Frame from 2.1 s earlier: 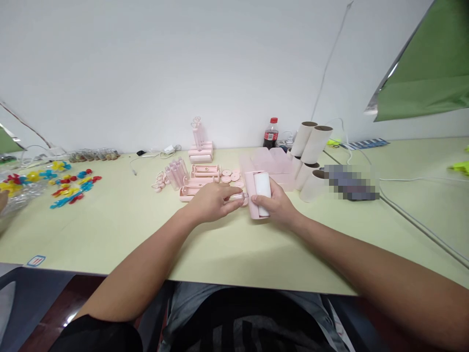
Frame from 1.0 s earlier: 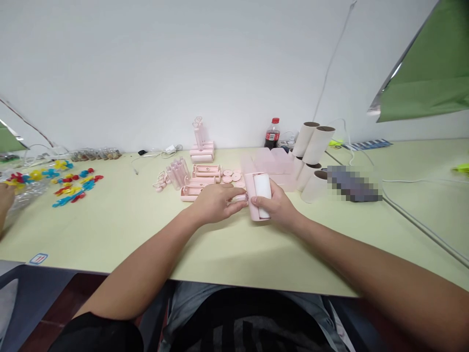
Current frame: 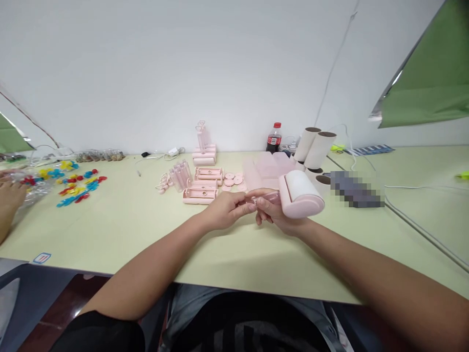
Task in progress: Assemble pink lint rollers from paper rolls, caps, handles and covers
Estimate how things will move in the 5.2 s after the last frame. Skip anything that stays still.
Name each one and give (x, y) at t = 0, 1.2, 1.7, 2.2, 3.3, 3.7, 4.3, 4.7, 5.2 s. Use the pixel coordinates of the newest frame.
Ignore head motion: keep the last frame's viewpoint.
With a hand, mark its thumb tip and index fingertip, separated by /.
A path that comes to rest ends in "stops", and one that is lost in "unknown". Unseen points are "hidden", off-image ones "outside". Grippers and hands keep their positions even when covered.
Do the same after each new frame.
pink lint roller head with white roll: (300, 194) (302, 193) (308, 203) (309, 200) (307, 196) (310, 199) (313, 201) (316, 203) (310, 199)
pink heart-shaped handle end: hidden (157, 180) (234, 200) (237, 193) (241, 200) (241, 201) (243, 205) (244, 208) (242, 200)
left hand: (258, 207)/(258, 213) (162, 176)/(154, 180) (242, 192)/(232, 196) (244, 186)/(239, 193) (249, 206)/(243, 202) (249, 208)/(238, 207) (251, 211)/(243, 212) (252, 213)/(248, 220) (251, 206)/(248, 199)
right hand: (253, 201)/(244, 197) (256, 190)/(247, 192) (262, 197)/(248, 194) (259, 192)/(251, 189) (259, 193)/(251, 193) (259, 197)/(249, 196) (259, 201)/(251, 201) (259, 205)/(251, 205) (258, 193)/(249, 195)

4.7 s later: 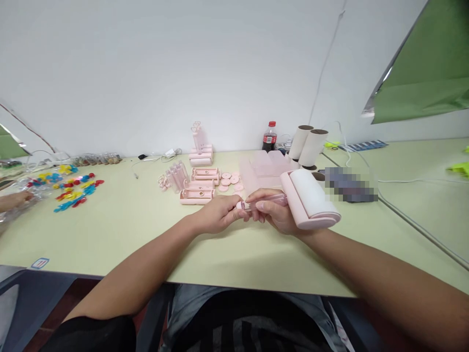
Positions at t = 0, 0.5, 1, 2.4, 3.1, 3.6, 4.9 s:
pink lint roller head with white roll: (309, 199) (304, 196) (307, 195) (301, 198) (285, 169) (277, 169) (260, 164)
pink heart-shaped handle end: (240, 206) (238, 199) (239, 198) (238, 192) (244, 212) (248, 221) (264, 215)
pink plastic roller frame: (197, 197) (197, 197) (197, 197) (197, 197) (197, 197) (200, 197) (200, 206)
left hand: (248, 211)/(245, 218) (247, 204)/(244, 198) (240, 189)/(238, 205) (241, 191)/(241, 193) (250, 220)/(239, 223) (203, 206)/(200, 206) (205, 206)/(201, 208)
right hand: (254, 203)/(247, 203) (254, 191)/(246, 193) (255, 192)/(248, 194) (248, 198)/(246, 188) (247, 197)/(251, 209) (246, 200)/(252, 210) (255, 193)/(255, 193)

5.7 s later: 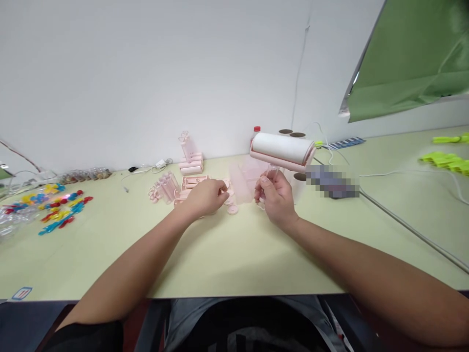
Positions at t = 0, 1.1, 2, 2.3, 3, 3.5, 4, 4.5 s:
pink lint roller head with white roll: (282, 152) (276, 152) (226, 190) (226, 189) (232, 189) (237, 178) (197, 161) (191, 167)
clear pink handle: (268, 184) (265, 184) (246, 218) (246, 218) (246, 221) (248, 202) (197, 143) (185, 151)
pink heart-shaped handle end: hidden hidden (262, 240) (260, 241) (257, 248) (259, 228) (193, 127) (178, 138)
translucent pink roller cover: (238, 182) (233, 177) (214, 178) (216, 178) (228, 185) (236, 174) (197, 164) (191, 171)
left hand: (227, 192)/(225, 196) (226, 187)/(222, 183) (199, 182)/(201, 176) (202, 184)/(205, 178) (213, 190)/(218, 183) (249, 214)/(259, 210) (197, 139)/(197, 137) (183, 147)/(179, 138)
right hand: (261, 176)/(263, 180) (257, 179)/(257, 182) (234, 216)/(237, 220) (233, 215)/(240, 220) (232, 215)/(240, 220) (242, 186)/(243, 204) (272, 262)/(281, 268) (264, 241)/(268, 248)

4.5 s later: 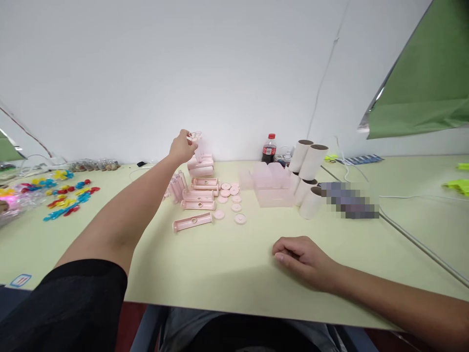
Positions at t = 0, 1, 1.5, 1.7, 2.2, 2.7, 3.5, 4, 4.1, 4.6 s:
white paper roll: (313, 162) (313, 162) (313, 162) (313, 162) (313, 162) (313, 162) (313, 163) (311, 163) (312, 163) (322, 151)
right hand: (275, 255)/(278, 263) (275, 256)/(279, 264) (275, 257)/(278, 264) (275, 257)/(278, 265) (268, 249)/(272, 257) (245, 241)/(248, 249) (307, 160)/(322, 155) (302, 166)/(312, 161) (304, 166)/(311, 162) (306, 161)/(316, 151)

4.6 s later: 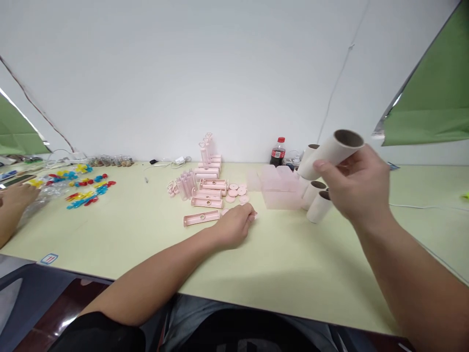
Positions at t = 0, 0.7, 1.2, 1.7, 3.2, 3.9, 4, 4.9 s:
white paper roll: (331, 155) (268, 208) (261, 221) (260, 226) (266, 217) (273, 211) (274, 212) (273, 205)
round pink end cap: (254, 213) (248, 201) (239, 197) (243, 202) (256, 201) (273, 190) (273, 191) (282, 190)
left hand: (253, 217)/(255, 216) (247, 200)/(254, 198) (235, 185)/(244, 189) (250, 202)/(246, 198) (254, 219)/(264, 196) (226, 215)/(226, 216) (226, 215)/(226, 219) (250, 205)/(250, 200)
right hand: (314, 164)/(325, 155) (263, 208)/(265, 205) (257, 222)/(256, 216) (256, 230)/(252, 223) (261, 218)/(257, 209) (270, 205)/(272, 192) (269, 205)/(271, 192) (275, 196)/(279, 194)

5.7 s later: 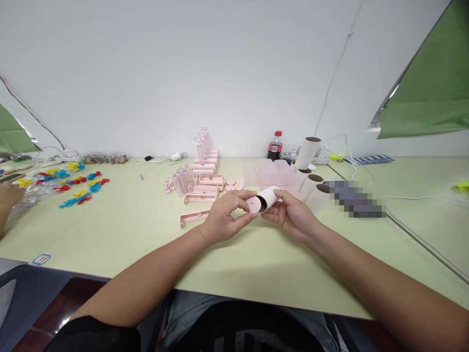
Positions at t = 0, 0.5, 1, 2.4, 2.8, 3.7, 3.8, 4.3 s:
pink plastic roller frame: (195, 218) (195, 218) (195, 218) (195, 218) (203, 215) (239, 202) (241, 203) (242, 204)
white paper roll: (267, 198) (264, 200) (263, 201) (259, 207) (260, 207) (257, 208) (255, 211) (254, 216)
round pink end cap: (254, 204) (258, 207) (258, 206) (260, 209) (259, 207) (243, 223) (241, 227) (242, 234)
left hand: (256, 216)/(250, 215) (257, 217)/(257, 214) (257, 216)/(258, 211) (253, 217)/(253, 201) (207, 216)/(201, 211) (245, 195)/(239, 193) (246, 196)/(243, 193) (245, 196)/(247, 198)
right hand: (272, 190)/(268, 193) (268, 194)/(262, 195) (267, 194)/(261, 199) (258, 206)/(253, 199) (257, 205)/(255, 198) (272, 188)/(243, 209) (270, 190)/(241, 213) (267, 194)/(238, 211)

